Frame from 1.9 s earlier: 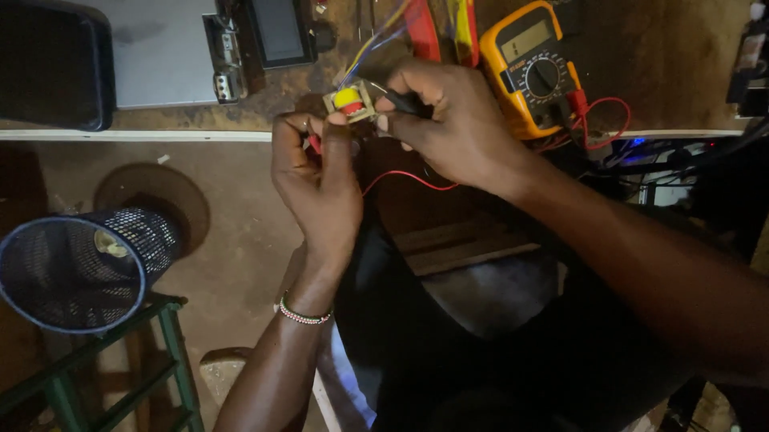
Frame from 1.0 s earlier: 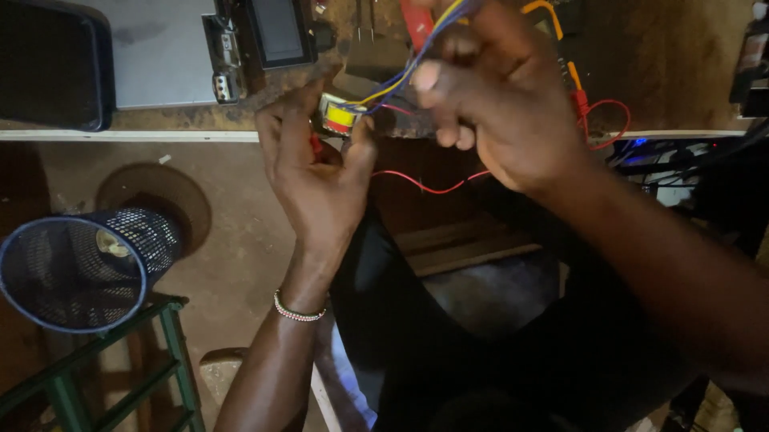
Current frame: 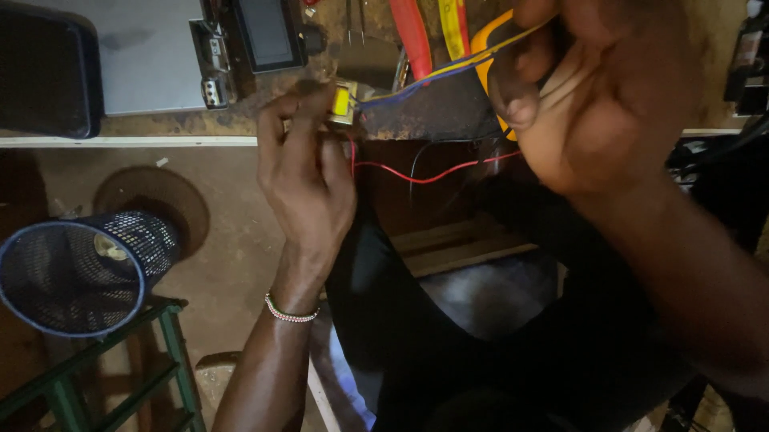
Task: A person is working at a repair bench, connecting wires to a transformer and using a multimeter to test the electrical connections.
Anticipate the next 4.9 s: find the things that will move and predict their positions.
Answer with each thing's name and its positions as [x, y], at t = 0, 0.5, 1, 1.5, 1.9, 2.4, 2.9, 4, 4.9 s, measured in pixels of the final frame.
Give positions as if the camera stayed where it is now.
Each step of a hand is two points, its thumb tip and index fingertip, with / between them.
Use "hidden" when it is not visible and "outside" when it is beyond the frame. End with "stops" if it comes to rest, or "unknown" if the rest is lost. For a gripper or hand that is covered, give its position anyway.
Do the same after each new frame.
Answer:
small red and yellow transformer: [342, 103] [342, 93] [334, 96] [330, 83] [315, 85] stops
white connector with blue and yellow wires: hidden hidden hidden [579, 55] [409, 113] [418, 91] [393, 139] [399, 152] [395, 122]
red multimeter probe: hidden hidden hidden hidden hidden hidden [367, 211] [372, 201] [386, 167]
black multimeter probe: hidden hidden hidden hidden [422, 131] [418, 143] [415, 152] [425, 115] [441, 98]
left hand: [315, 134]/[331, 90] [360, 119]/[330, 85] [336, 116]/[325, 79] [308, 122]/[308, 68] [308, 138]/[280, 101] [297, 148]/[288, 95] [397, 171]/[372, 126] [385, 177]/[371, 148] [380, 164]/[374, 157]
right hand: outside/[552, 19] [569, 13]/[543, 43] [550, 53]/[520, 87] [480, 132]/[467, 139] [393, 147]/[413, 163] [415, 104]/[455, 122] [397, 160]/[410, 157] [400, 151]/[404, 138] [404, 119]/[381, 110]

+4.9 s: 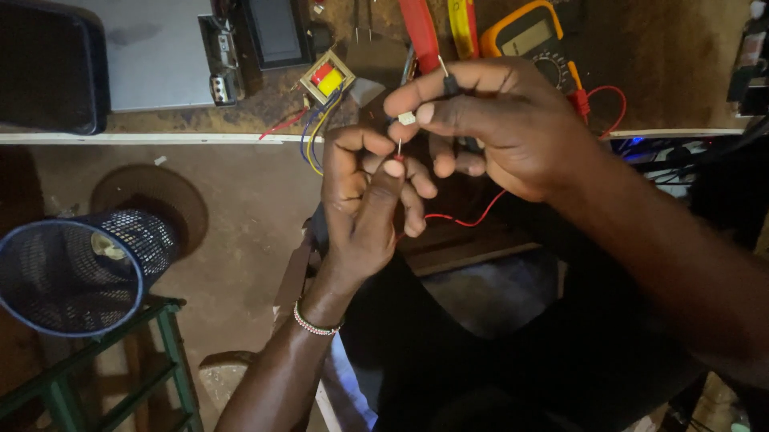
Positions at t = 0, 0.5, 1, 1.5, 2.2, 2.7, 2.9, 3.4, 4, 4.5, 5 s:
white connector with blue and yellow wires: [407, 118] [396, 126] [394, 128] [397, 137] [383, 135] [387, 140] [385, 137] [384, 133] [378, 138] stops
red multimeter probe: [398, 163] [393, 160] [392, 161] [396, 163] hidden hidden hidden [389, 170] [388, 201] stops
black multimeter probe: [454, 94] [443, 103] [441, 106] [444, 127] [439, 134] [440, 130] [435, 127] [440, 137] [424, 142] stops
left hand: [392, 159]/[385, 153] [387, 155]/[385, 148] [382, 155]/[383, 149] [387, 155]/[379, 132] [373, 144]/[390, 111] [382, 153]/[382, 120] [380, 155]/[365, 108] [383, 159]/[366, 144] [379, 152]/[373, 144] stops
right hand: [416, 115]/[393, 106] [407, 127]/[383, 115] [401, 130]/[381, 119] [402, 135]/[386, 130] [406, 137]/[394, 124] [401, 139]/[391, 135] [399, 130]/[392, 125] [394, 127]/[389, 123] [405, 132]/[384, 133] [400, 130]/[385, 135] [396, 138]/[387, 138]

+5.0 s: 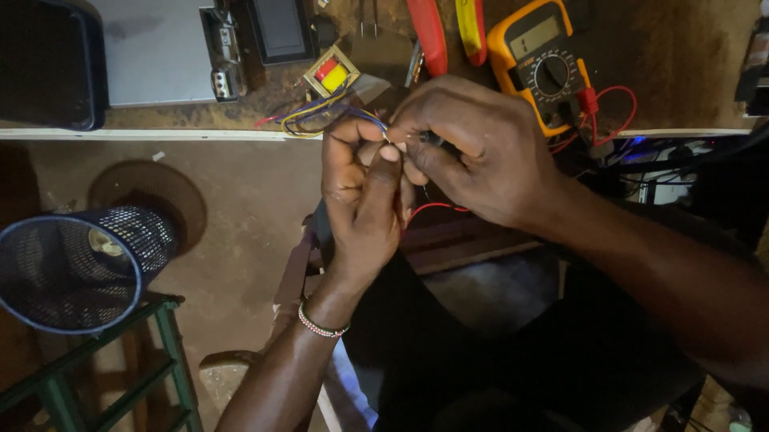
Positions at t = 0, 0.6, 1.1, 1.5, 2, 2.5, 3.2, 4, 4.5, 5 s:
black multimeter probe: [437, 142] [404, 138] [407, 141] [407, 143] [409, 142] [409, 144] [414, 144] [417, 142] [424, 140] [430, 139]
left hand: [386, 149]/[381, 142] [372, 142]/[366, 136] [378, 143]/[373, 139] [378, 145]/[372, 139] [373, 145]/[370, 140] [376, 144]/[370, 143] [375, 141]/[373, 141] [378, 141]/[377, 145] [383, 136]/[382, 141] [385, 135]/[384, 140]
right hand: [406, 135]/[397, 135] [402, 142]/[398, 150] [403, 146]/[390, 136] [403, 147]/[384, 136] [403, 141]/[380, 137] [401, 145]/[379, 134] [402, 143]/[387, 134] [405, 143]/[390, 138] [414, 142]/[400, 124] [410, 138]/[397, 123]

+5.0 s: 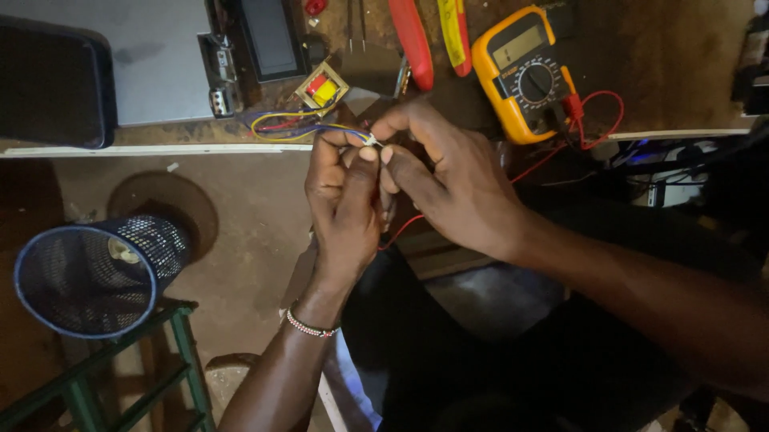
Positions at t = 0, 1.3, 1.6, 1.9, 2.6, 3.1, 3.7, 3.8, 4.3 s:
white connector with blue and yellow wires: [370, 140] [369, 141] [371, 141] [372, 141] [371, 141] [364, 136] [387, 139] [397, 128] hidden
red multimeter probe: [376, 198] [375, 195] [374, 195] [375, 197] [376, 196] [369, 190] [383, 196] [386, 205] [361, 194]
black multimeter probe: [411, 151] [412, 152] [411, 152] [414, 153] [415, 154] [414, 146] [427, 133] [436, 122] [493, 73]
left hand: [369, 148]/[369, 153] [366, 151]/[367, 154] [369, 148]/[369, 153] [371, 149]/[373, 155] [372, 150]/[371, 154] [363, 145]/[361, 147] [382, 153]/[393, 149] [386, 153]/[399, 147] [349, 142]/[364, 141]
right hand: [391, 151]/[380, 137] [389, 152]/[384, 147] [387, 152]/[384, 147] [392, 153]/[385, 148] [394, 153]/[387, 149] [389, 141]/[385, 149] [393, 137]/[394, 130] [404, 123]/[399, 117] [454, 72]/[453, 68]

